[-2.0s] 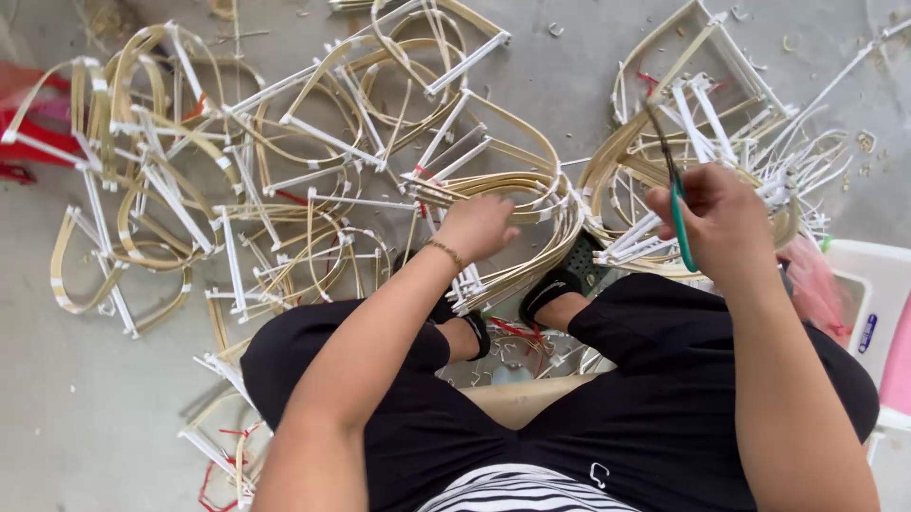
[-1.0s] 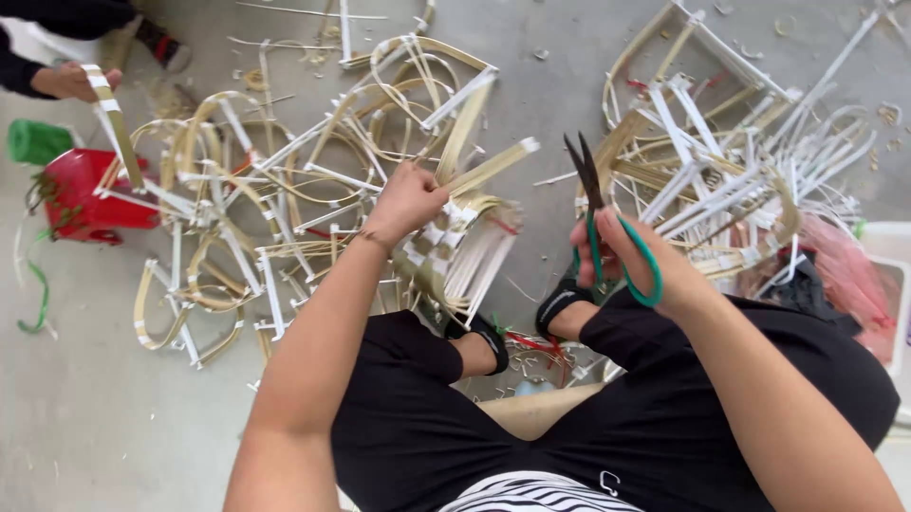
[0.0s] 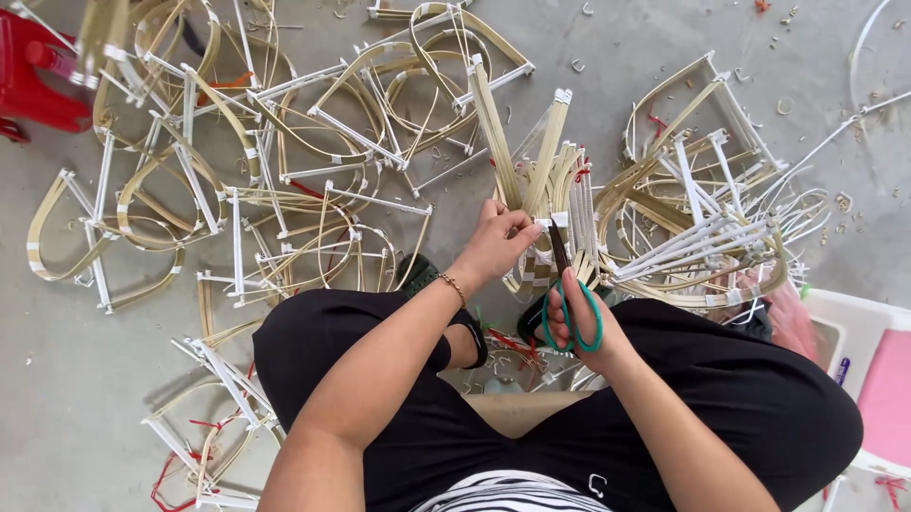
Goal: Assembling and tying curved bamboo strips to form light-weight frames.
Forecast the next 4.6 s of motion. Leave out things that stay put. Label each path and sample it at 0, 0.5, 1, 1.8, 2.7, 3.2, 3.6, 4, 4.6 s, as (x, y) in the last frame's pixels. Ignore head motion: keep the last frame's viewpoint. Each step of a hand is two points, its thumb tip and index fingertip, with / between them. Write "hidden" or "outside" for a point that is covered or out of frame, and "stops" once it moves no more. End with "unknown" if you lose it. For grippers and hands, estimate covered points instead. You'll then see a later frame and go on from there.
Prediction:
green-handled scissors: (565, 284) (559, 306) (592, 279) (580, 260) (564, 268) (792, 259) (768, 268) (694, 268) (821, 273)
bundle of curved bamboo frames: (541, 202) (537, 205) (551, 227) (533, 246) (533, 232) (604, 126) (780, 125) (843, 155) (892, 152)
left hand: (538, 228)/(528, 234) (501, 185)/(498, 191) (551, 252)/(554, 241) (520, 223)/(523, 226) (513, 222)/(515, 226) (600, 194)/(592, 183) (694, 199)/(678, 172) (746, 230)/(739, 213) (653, 257)/(659, 227)
right hand: (568, 270)/(556, 305) (558, 303)/(548, 317) (593, 275)/(570, 286) (569, 233)/(568, 268) (569, 284)/(596, 285) (817, 255)/(788, 261) (819, 262)/(791, 265) (761, 257)/(752, 260) (882, 262)/(860, 259)

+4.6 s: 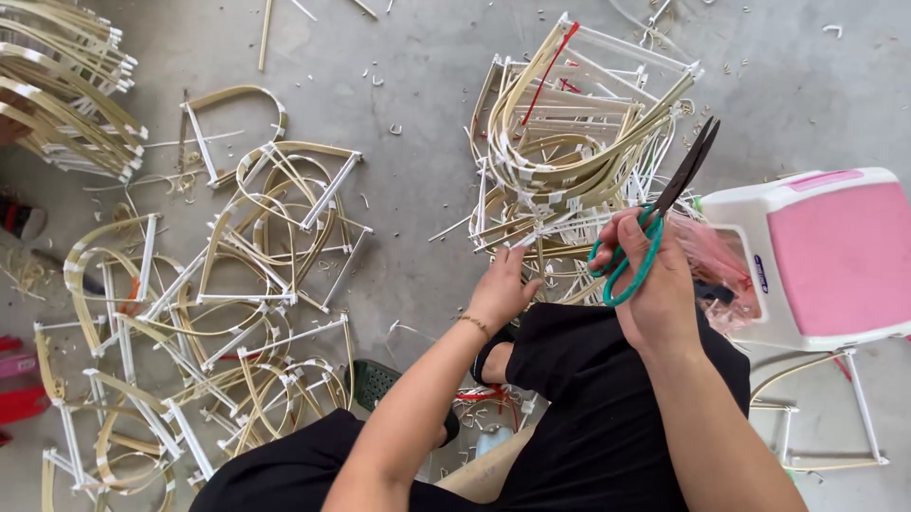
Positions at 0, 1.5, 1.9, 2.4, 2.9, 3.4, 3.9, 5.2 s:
green-handled scissors: (655, 216) (629, 332) hidden hidden hidden (674, 422) stops
red-handled pruning shears: hidden (611, 416) (611, 416) (611, 416) (611, 416) (611, 416) (626, 340) (653, 406)
left hand: (536, 274)/(523, 246) outside outside outside outside/(297, 475) (303, 434)/(324, 410) (302, 409)/(315, 399) (466, 465)/(479, 464)
right hand: (632, 224)/(618, 229) (623, 332)/(635, 317) (594, 450)/(521, 412) outside outside outside (632, 369)/(650, 350) (679, 395)/(680, 389)

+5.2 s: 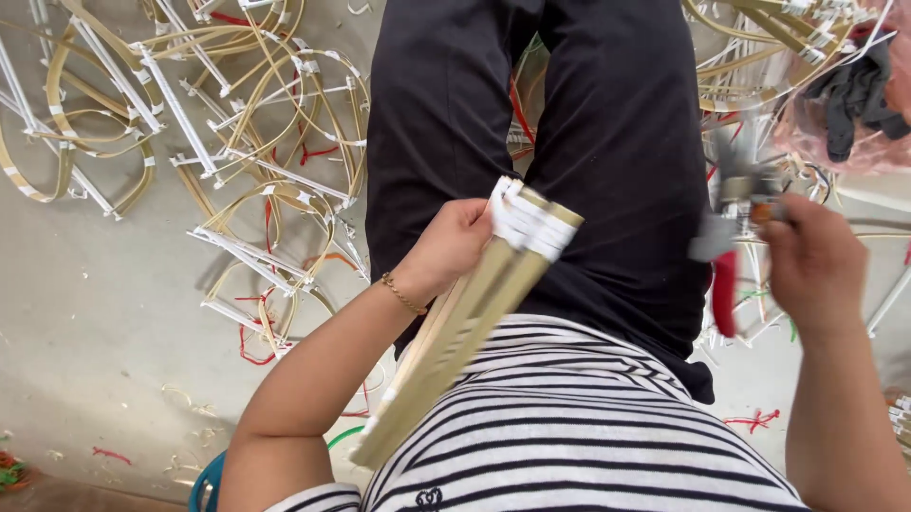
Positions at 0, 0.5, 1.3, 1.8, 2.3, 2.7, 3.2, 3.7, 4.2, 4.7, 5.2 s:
D-shaped bamboo frame with white crossbar: (463, 313) (429, 301) (453, 306) (451, 303) (454, 308) (454, 307) (467, 261) (483, 288) (476, 289) (469, 292) (459, 301)
red-handled pruning shears: (729, 228) (644, 193) (686, 178) (593, 203) (574, 214) (570, 215) (592, 149) (583, 66) (639, 159) (605, 188) (594, 189)
left hand: (500, 229)/(516, 232) (503, 172)/(523, 179) (503, 178)/(526, 185) (496, 182)/(523, 173) (496, 181)/(517, 176) (496, 183)/(515, 174) (431, 116)/(442, 86) (479, 174)/(489, 83) (510, 154)/(504, 165) (506, 160)/(502, 171) (504, 159)/(504, 193)
right hand: (772, 222)/(776, 216) (667, 253)/(700, 161) (623, 263)/(629, 239) (594, 281)/(584, 232) (603, 274)/(584, 172) (597, 275)/(583, 181) (580, 233)/(577, 185) (544, 167)/(540, 131) (628, 231)/(631, 171) (617, 253)/(608, 208) (621, 269)/(583, 160)

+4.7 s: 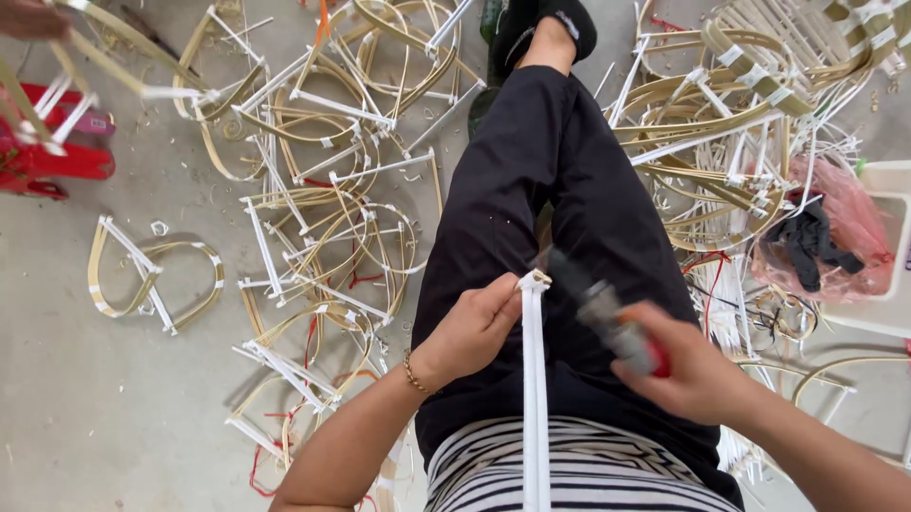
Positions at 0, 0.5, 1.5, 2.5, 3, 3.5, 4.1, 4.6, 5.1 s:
D-shaped bamboo frame with white crossbar: (498, 405) (487, 412) (470, 358) (568, 259) (615, 222) (612, 233) (680, 294) (671, 249) (578, 265)
red-handled pruning shears: (609, 316) (599, 319) (730, 267) (716, 315) stops
dark grey work glove used as a rag: (809, 246) (809, 246) (809, 246) (839, 250) (570, 187) (587, 154) (567, 228) (654, 114) (696, 213)
left hand: (528, 294)/(525, 300) (526, 290)/(525, 316) (496, 236)/(505, 240) (490, 291)/(501, 266) (528, 295)/(540, 266) (509, 288)/(517, 254) (508, 280)/(526, 240) (529, 290)/(543, 251) (463, 266)/(471, 230)
right hand: (624, 370)/(613, 329) (629, 386)/(590, 290) (662, 329)/(665, 282) (865, 245)/(855, 219) (571, 203)/(591, 148) (598, 170)/(602, 172) (572, 228)/(562, 236) (626, 145)/(647, 101) (697, 211)/(693, 189)

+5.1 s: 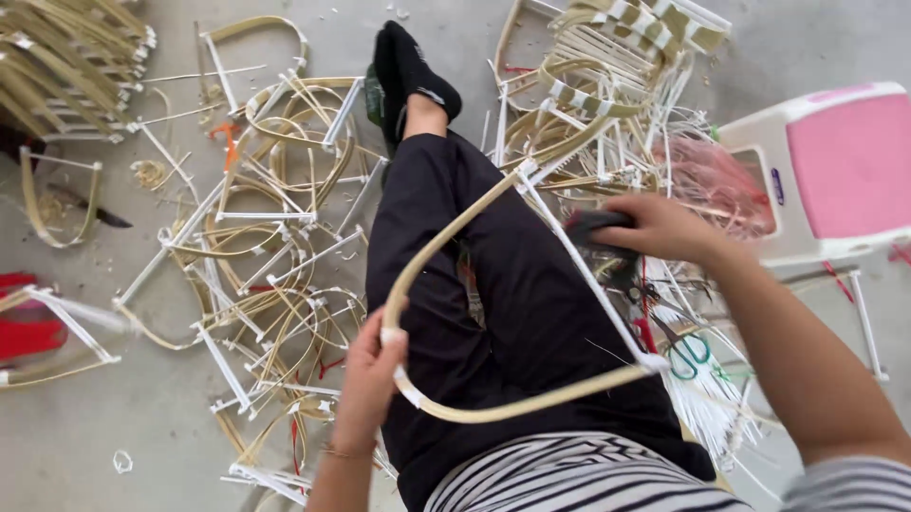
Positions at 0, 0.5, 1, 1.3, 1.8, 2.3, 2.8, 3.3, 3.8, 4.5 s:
D-shaped bamboo frame with white crossbar: (512, 306) (491, 280) (476, 262) (476, 259) (480, 208) (513, 271) (512, 261) (676, 34) hidden hidden
D-shaped bamboo frame with white crossbar: hidden hidden hidden hidden hidden hidden hidden hidden (634, 55) (419, 252)
dark grey work glove used as a rag: (601, 235) (709, 202) stops
left hand: (411, 334)/(411, 300) (479, 294)/(498, 231) (439, 276)/(442, 236) (442, 267)/(440, 236) (428, 277)/(416, 230) (503, 288)/(497, 242) (483, 269)/(471, 243) (355, 332)/(327, 306) (439, 330)/(416, 304) (299, 336)/(336, 352)
right hand: (601, 233)/(594, 215) (524, 290)/(506, 245) (511, 263)/(507, 220) (514, 252)/(509, 227) (485, 308)/(504, 233) (547, 278)/(534, 240) (553, 255)/(549, 227) (658, 63)/(684, 29) (709, 109)/(707, 137) (518, 279)/(500, 227)

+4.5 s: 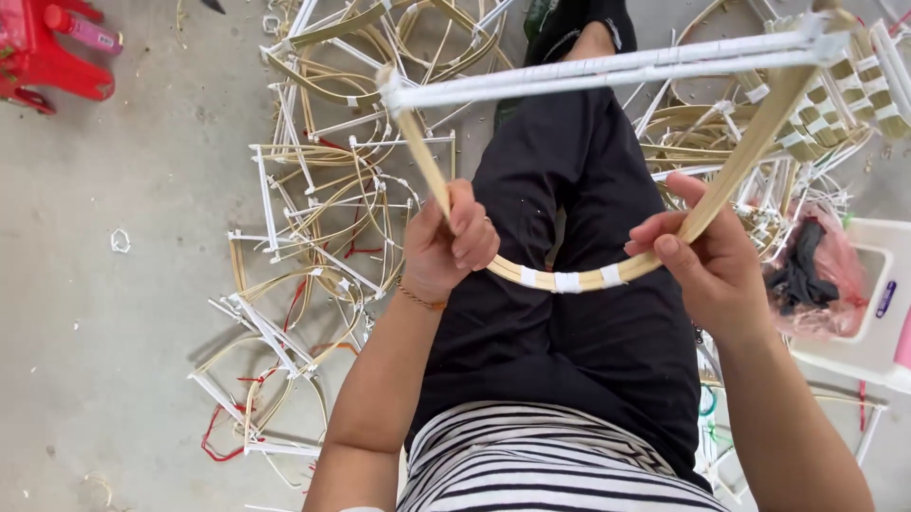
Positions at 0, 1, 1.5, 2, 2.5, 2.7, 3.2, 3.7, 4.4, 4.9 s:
D-shaped bamboo frame with white crossbar: (591, 164) (561, 212) (568, 232) (428, 271) (448, 270) (456, 279) (490, 326) (485, 347) (508, 372) (526, 367)
red-handled pruning shears: (848, 314) (848, 314) (848, 314) (848, 314) (742, 307) (730, 314) (850, 260) (756, 204) (783, 213) (762, 208)
thin white binding strip: hidden hidden hidden hidden hidden hidden (757, 206) (688, 38) (666, 210) (666, 210)
left hand: (426, 189)/(451, 225) (452, 143)/(447, 107) (441, 149)/(455, 133) (446, 163)/(458, 153) (510, 211)/(516, 232) (530, 218)/(532, 236) (578, 240)/(584, 245) (557, 246)/(574, 254) (569, 256)/(583, 270) (590, 266)/(599, 283)
right hand: (664, 240)/(673, 180) (620, 279)/(621, 238) (608, 328)/(610, 290) (719, 287)/(717, 270) (654, 353)/(715, 331) (671, 356)/(699, 360) (739, 393)/(689, 319) (728, 357)/(664, 300) (718, 351)/(714, 299) (675, 342)/(674, 318)

